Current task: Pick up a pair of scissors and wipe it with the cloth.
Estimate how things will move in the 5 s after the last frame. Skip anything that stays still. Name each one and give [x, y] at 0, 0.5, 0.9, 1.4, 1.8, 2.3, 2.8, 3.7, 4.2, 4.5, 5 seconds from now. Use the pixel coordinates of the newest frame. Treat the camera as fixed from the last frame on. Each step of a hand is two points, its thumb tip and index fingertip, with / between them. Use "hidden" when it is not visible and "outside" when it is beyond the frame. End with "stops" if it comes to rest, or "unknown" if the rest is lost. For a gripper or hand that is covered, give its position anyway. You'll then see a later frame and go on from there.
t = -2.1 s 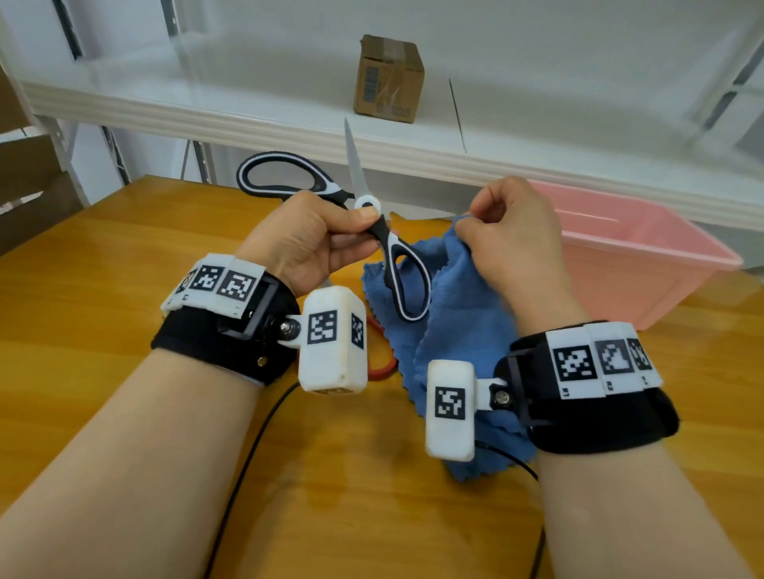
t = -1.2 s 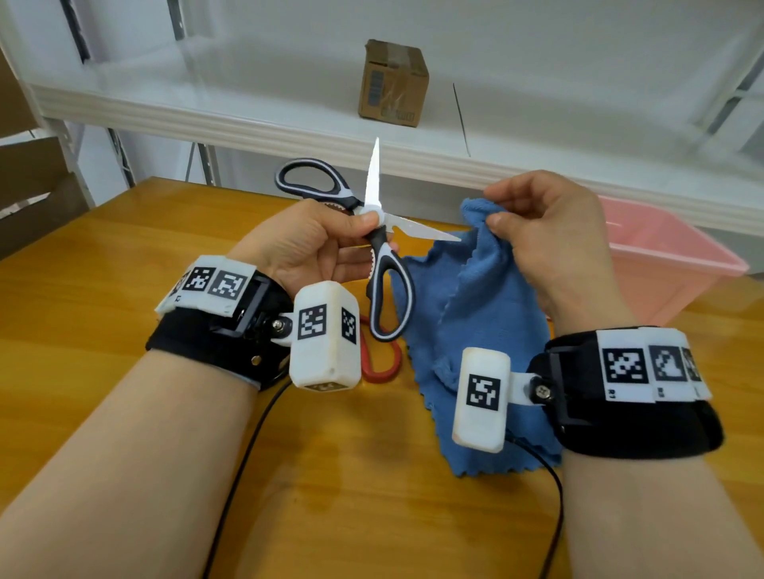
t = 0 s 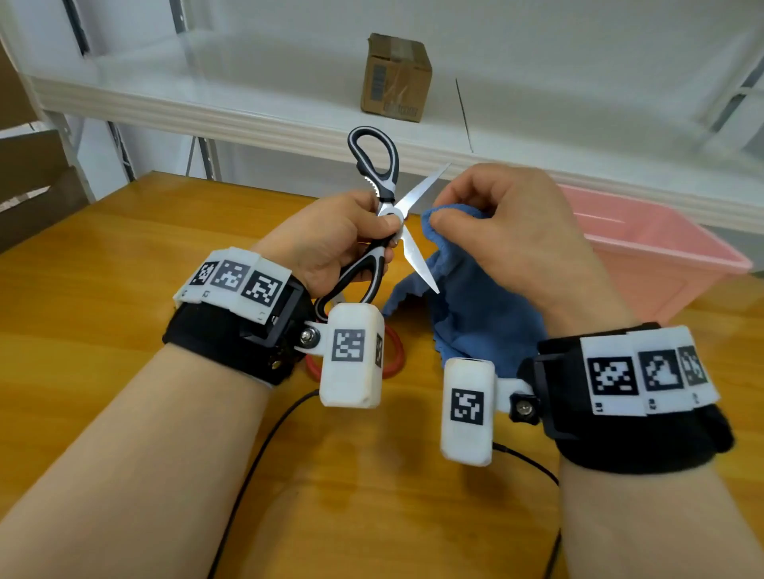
black and white scissors: [390, 217] [394, 230] [384, 226] [386, 226] [377, 213] [391, 221] [394, 232] [391, 214] [387, 208] stops
blue cloth: [474, 304] [465, 320] [466, 325] [464, 327] [486, 319] [457, 316] [463, 326] [483, 306] [476, 307] [472, 324] [482, 303]
left hand: [396, 224]/[403, 219] [399, 244]/[404, 238] [384, 235]/[394, 234] [386, 238]/[394, 233] [378, 221]/[392, 217] [396, 236]/[401, 225] [394, 245]/[399, 236] [392, 226]/[405, 221] [390, 219]/[399, 216] [393, 213]/[405, 211] [393, 210]/[403, 209]
right hand: [441, 213]/[437, 214] [406, 251]/[404, 248] [406, 278]/[406, 280] [402, 286]/[401, 284] [447, 260]/[450, 259] [402, 239]/[398, 236] [404, 271]/[402, 271] [470, 227]/[459, 217] [416, 227]/[430, 230] [399, 232]/[417, 247] [452, 232]/[438, 220]

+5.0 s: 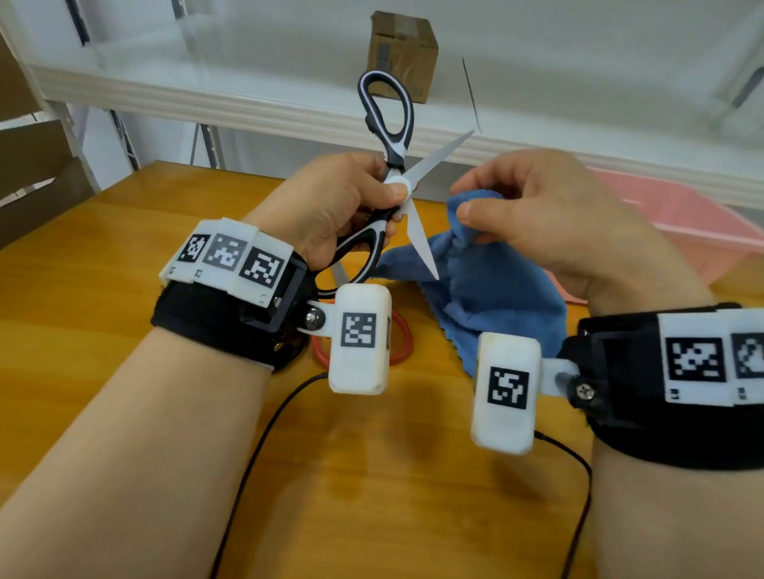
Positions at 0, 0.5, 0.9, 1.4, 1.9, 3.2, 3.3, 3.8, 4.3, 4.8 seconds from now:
black and white scissors: [399, 187] [409, 195] [420, 208] [417, 201] [424, 212] [423, 208] [424, 209] [415, 196] [413, 188] [427, 201]
blue cloth: [493, 286] [479, 291] [476, 296] [471, 288] [469, 298] [471, 291] [469, 290] [486, 269] [478, 280] [479, 288]
left hand: [399, 192]/[410, 191] [408, 211]/[423, 196] [420, 229]/[430, 209] [416, 219]/[425, 207] [422, 230]/[428, 216] [425, 227]/[439, 207] [426, 229]/[439, 205] [416, 213]/[430, 201] [418, 202]/[424, 194] [432, 220]/[437, 210]
right hand: [461, 213]/[447, 202] [434, 188]/[423, 182] [444, 190]/[428, 186] [456, 168]/[451, 166] [449, 182]/[438, 181] [450, 180]/[438, 180] [454, 177]/[439, 176] [474, 157]/[468, 151] [452, 165]/[448, 159] [470, 158]/[464, 159]

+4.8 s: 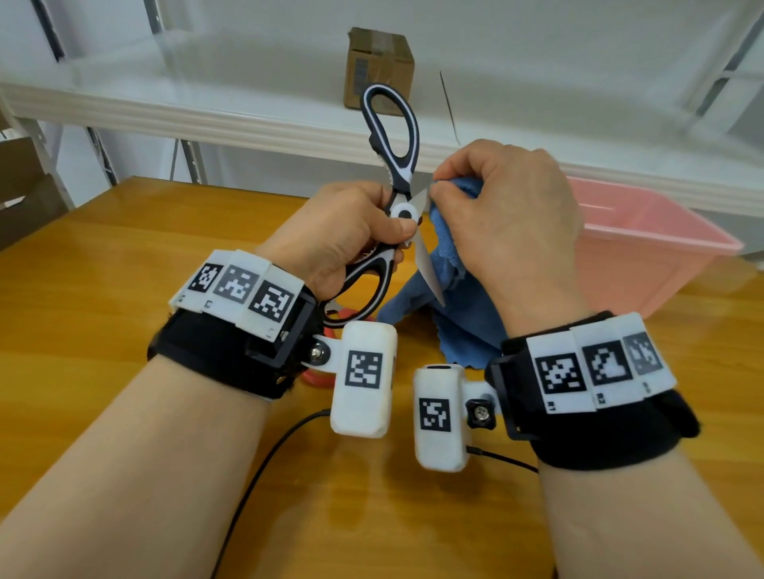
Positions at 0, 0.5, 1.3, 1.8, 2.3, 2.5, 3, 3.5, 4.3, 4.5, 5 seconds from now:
black and white scissors: [405, 214] [406, 216] [399, 208] [408, 216] [411, 219] [406, 223] [387, 206] [398, 217] [406, 224] [399, 220] [390, 212]
blue cloth: [460, 298] [462, 299] [460, 277] [464, 295] [473, 292] [465, 295] [481, 271] [467, 291] [487, 291] [473, 293] [503, 269]
right hand: [446, 171]/[440, 171] [442, 180]/[436, 185] [438, 147]/[448, 151] [450, 174]/[439, 172] [455, 178]/[443, 175] [458, 175]/[444, 171] [473, 152]/[464, 144] [454, 174]/[442, 168] [479, 170]/[465, 165] [462, 171]/[448, 169] [505, 153]/[493, 138]

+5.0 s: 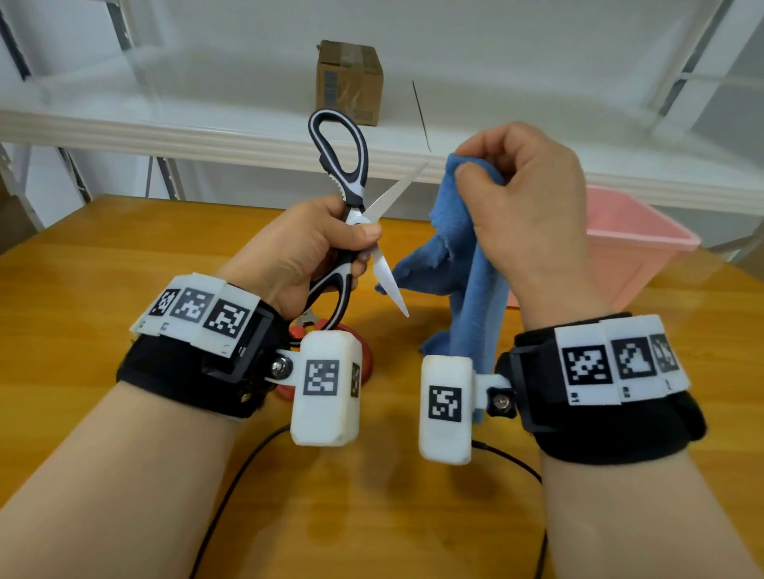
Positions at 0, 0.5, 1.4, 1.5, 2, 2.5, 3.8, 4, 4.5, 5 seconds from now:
black and white scissors: [358, 223] [365, 229] [359, 225] [357, 224] [361, 224] [362, 233] [362, 228] [358, 226] [379, 247] [359, 227]
blue cloth: [470, 275] [441, 297] [447, 293] [436, 292] [417, 326] [419, 333] [426, 315] [418, 326] [434, 326] [432, 321]
left hand: [379, 236]/[379, 224] [386, 243]/[391, 227] [377, 238]/[379, 235] [375, 237]/[377, 232] [380, 243]/[381, 233] [382, 256]/[383, 248] [380, 243]/[384, 235] [375, 247]/[380, 236] [391, 269]/[394, 254] [376, 238]/[384, 238]
right hand: [464, 163]/[452, 148] [422, 174]/[408, 170] [478, 162]/[458, 146] [472, 165]/[449, 150] [385, 205]/[361, 205] [385, 220]/[364, 221] [395, 192]/[389, 195] [376, 205]/[367, 208] [441, 202]/[419, 204] [435, 207]/[432, 199]

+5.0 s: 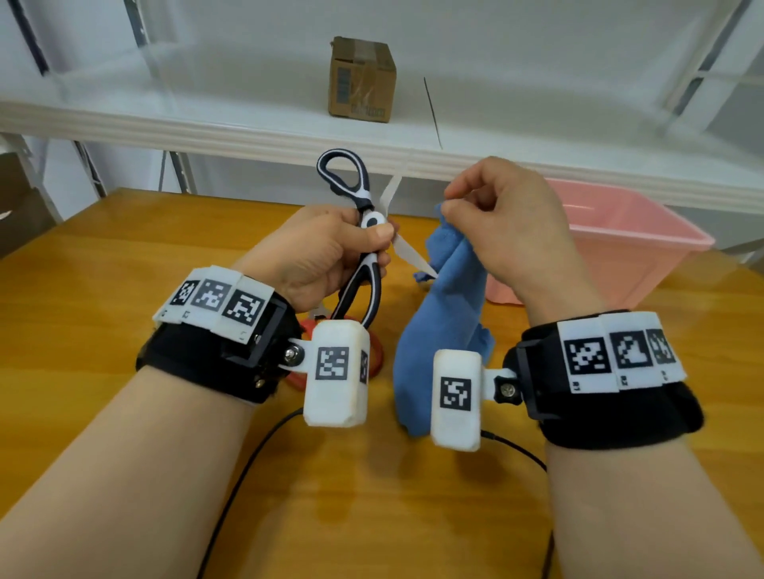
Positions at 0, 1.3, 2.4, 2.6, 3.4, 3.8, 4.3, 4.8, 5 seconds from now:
black and white scissors: [374, 222] [397, 215] [363, 212] [382, 222] [384, 228] [384, 227] [372, 224] [376, 228] [371, 217]
blue cloth: [444, 316] [440, 320] [494, 274] [469, 302] [455, 313] [453, 317] [446, 319] [453, 319] [452, 299]
left hand: [391, 233]/[398, 234] [404, 221]/[414, 204] [360, 200]/[379, 207] [382, 213]/[400, 220] [383, 213]/[396, 224] [383, 213]/[391, 223] [372, 207]/[377, 214] [376, 213]/[381, 221] [371, 203]/[382, 214]
right hand: [450, 203]/[446, 196] [420, 209]/[418, 193] [474, 194]/[458, 176] [412, 207]/[404, 205] [393, 234]/[396, 221] [392, 235]/[401, 237] [376, 238]/[389, 239] [392, 239]/[388, 240] [409, 215]/[412, 205]

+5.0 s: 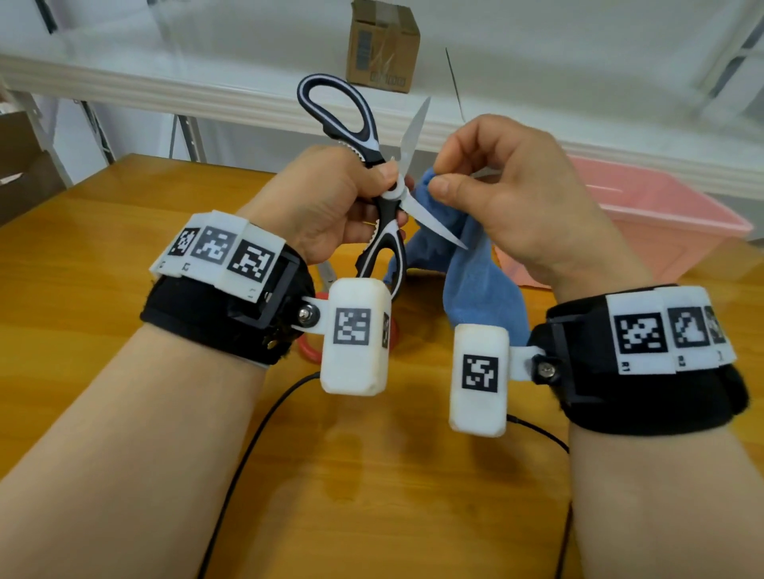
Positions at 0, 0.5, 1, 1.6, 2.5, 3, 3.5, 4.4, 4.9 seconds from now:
black and white scissors: [393, 186] [368, 175] [392, 170] [408, 177] [400, 175] [408, 182] [412, 182] stops
blue cloth: [475, 275] [485, 261] [462, 296] [460, 312] [468, 297] [456, 308] [456, 315] [461, 309] [459, 319]
left hand: [393, 171]/[404, 183] [367, 163]/[380, 169] [393, 162]/[401, 160] [406, 173]/[412, 172] [397, 168]/[409, 169] [405, 178]/[414, 173] [408, 179]/[414, 177] [407, 172]/[417, 167] [408, 175]/[417, 174]
right hand: [434, 184]/[439, 172] [461, 163]/[455, 161] [424, 158]/[430, 149] [443, 171]/[440, 168] [441, 169]/[451, 156] [441, 173]/[439, 167] [448, 181]/[443, 175] [452, 169]/[447, 165] [463, 175]/[454, 168]

